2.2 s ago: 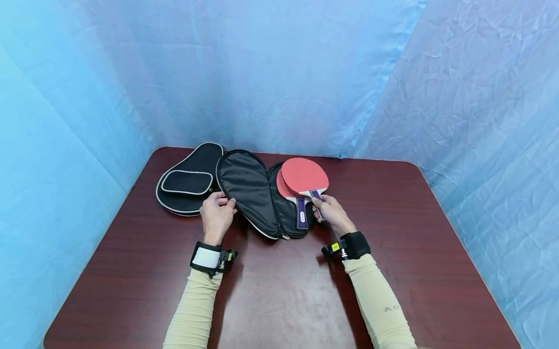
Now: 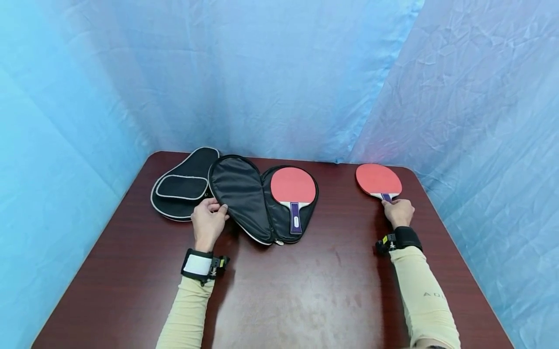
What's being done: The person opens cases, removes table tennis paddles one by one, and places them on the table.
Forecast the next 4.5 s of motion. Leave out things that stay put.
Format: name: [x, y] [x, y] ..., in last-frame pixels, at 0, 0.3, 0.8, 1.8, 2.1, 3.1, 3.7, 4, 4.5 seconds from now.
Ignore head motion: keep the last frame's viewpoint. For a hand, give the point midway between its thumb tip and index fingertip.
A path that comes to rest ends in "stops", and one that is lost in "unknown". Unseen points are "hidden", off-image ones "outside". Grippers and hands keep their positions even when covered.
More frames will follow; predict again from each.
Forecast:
red table tennis paddle: [293, 193] [293, 193] [293, 193] [292, 192] [293, 192] [294, 188] [295, 187] [297, 187] [318, 182]
right hand: [387, 202] [387, 203] [377, 196] [297, 214] [293, 213] [295, 205] [298, 204] [302, 204] [322, 200]

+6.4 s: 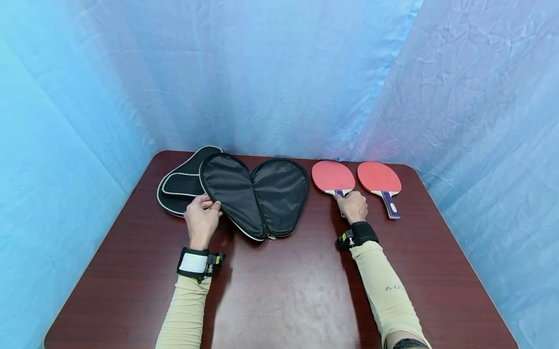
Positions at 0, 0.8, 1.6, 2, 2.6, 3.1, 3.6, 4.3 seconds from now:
purple paddle case: [255, 197] [255, 196] [257, 194] [258, 192] [269, 190] [279, 191] stops
left hand: [218, 198] [218, 197] [221, 192] [228, 188] [242, 190] [247, 193] [256, 196] [279, 206]
right hand: [341, 200] [342, 198] [261, 205] [244, 216] [268, 200] [290, 201] [299, 203] [302, 203]

